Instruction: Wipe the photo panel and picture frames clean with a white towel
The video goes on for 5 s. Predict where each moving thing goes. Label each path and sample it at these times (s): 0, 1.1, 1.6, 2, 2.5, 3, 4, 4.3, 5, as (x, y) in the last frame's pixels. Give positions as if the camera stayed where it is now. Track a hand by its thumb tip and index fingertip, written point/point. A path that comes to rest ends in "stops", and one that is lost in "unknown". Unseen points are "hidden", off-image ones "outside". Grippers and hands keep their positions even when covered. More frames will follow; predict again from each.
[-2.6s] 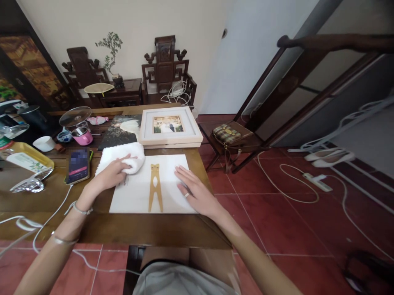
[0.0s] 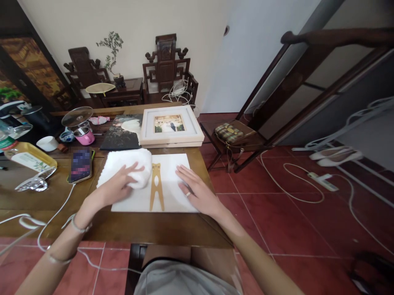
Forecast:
white towel: (126, 169) (143, 163) (148, 211) (147, 159) (152, 204) (154, 170) (150, 184) (171, 163) (153, 216)
left hand: (126, 188)/(138, 191) (148, 180)/(161, 181) (146, 242)/(164, 247) (155, 170)/(164, 173) (162, 233)/(169, 230) (159, 189)/(172, 185) (152, 201)/(165, 201) (176, 174)/(182, 180) (168, 249)/(169, 241)

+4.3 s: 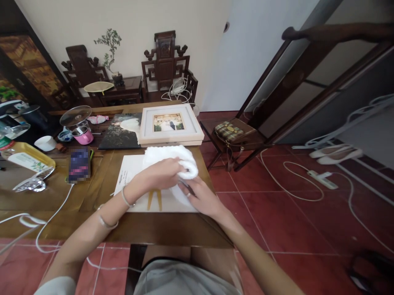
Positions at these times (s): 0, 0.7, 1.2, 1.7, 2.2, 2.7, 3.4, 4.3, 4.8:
white towel: (170, 163) (152, 216) (148, 160) (146, 220) (145, 161) (140, 207) (141, 163) (129, 173) (124, 175)
left hand: (176, 174)/(182, 180) (168, 250)/(168, 242) (158, 174)/(165, 169) (161, 249)/(159, 250) (155, 174)/(161, 173) (149, 231)/(153, 236) (143, 180)/(155, 180) (127, 193)/(139, 196) (122, 196)/(132, 202)

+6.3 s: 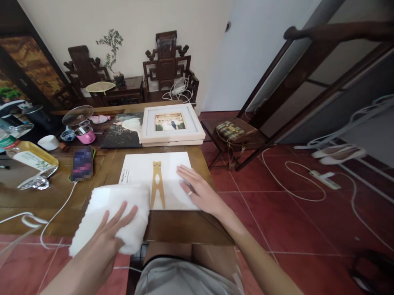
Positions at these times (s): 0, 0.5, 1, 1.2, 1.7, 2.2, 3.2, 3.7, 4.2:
white towel: (114, 218) (128, 158) (122, 206) (120, 213) (135, 159) (142, 201) (148, 161) (156, 216) (154, 168)
left hand: (109, 250)/(115, 263) (129, 174)/(139, 175) (118, 230)/(130, 240) (116, 239)/(128, 250) (139, 172)/(152, 171) (143, 227)/(156, 231) (153, 174)/(163, 174) (181, 246)/(180, 240) (160, 187)/(172, 184)

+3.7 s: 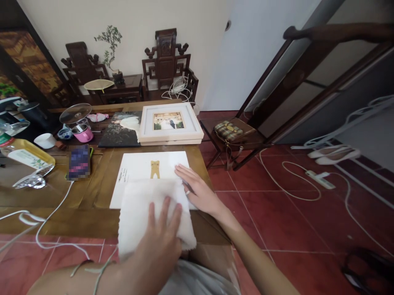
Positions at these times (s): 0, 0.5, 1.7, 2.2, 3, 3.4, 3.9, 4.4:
white towel: (154, 216) (152, 168) (158, 170) (159, 214) (153, 166) (151, 216) (145, 156) (143, 190)
left hand: (178, 245)/(177, 239) (158, 187)/(170, 184) (164, 190)/(175, 186) (179, 250)/(180, 240) (155, 185)/(165, 185) (167, 250)/(170, 242) (148, 169)/(158, 171) (145, 213)/(158, 216)
right hand: (183, 185)/(171, 170) (180, 184)/(171, 169) (187, 175)/(180, 162) (183, 178)/(177, 164) (180, 182)/(172, 169) stops

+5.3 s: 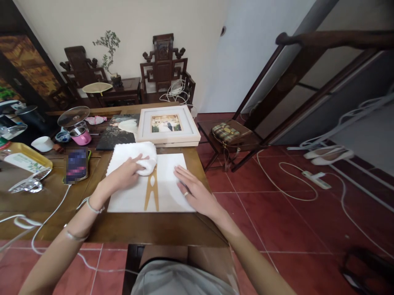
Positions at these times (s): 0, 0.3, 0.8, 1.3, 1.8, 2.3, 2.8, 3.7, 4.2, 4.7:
white towel: (132, 160) (128, 200) (124, 172) (118, 186) (114, 185) (112, 171) (104, 207) (114, 217) (128, 158) (139, 213)
left hand: (133, 173)/(145, 176) (124, 224)/(139, 230) (122, 189)/(133, 194) (114, 205)/(123, 211) (112, 204)/(120, 208) (113, 188)/(119, 191) (96, 231)/(106, 236) (110, 243)/(123, 256) (132, 173)/(143, 173) (131, 242)/(144, 257)

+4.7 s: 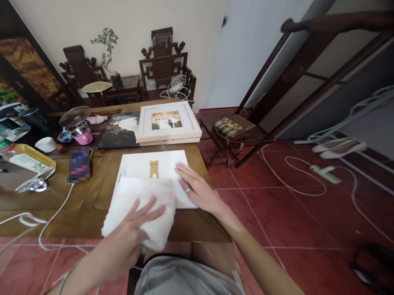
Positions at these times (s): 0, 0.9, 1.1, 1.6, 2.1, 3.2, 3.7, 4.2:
white towel: (141, 211) (148, 186) (151, 212) (162, 160) (122, 218) (98, 187) (102, 202) hidden
wedding photo panel with white back and gold stand: (154, 179) (154, 179) (154, 179) (154, 179) (154, 179) (174, 223) (180, 123) (134, 172)
left hand: (134, 238)/(147, 253) (158, 210)/(164, 210) (164, 241)/(167, 241) (165, 177)/(179, 178) (116, 243)/(132, 247) (102, 201)/(103, 211) (111, 247)/(111, 231) (98, 170)/(102, 171)

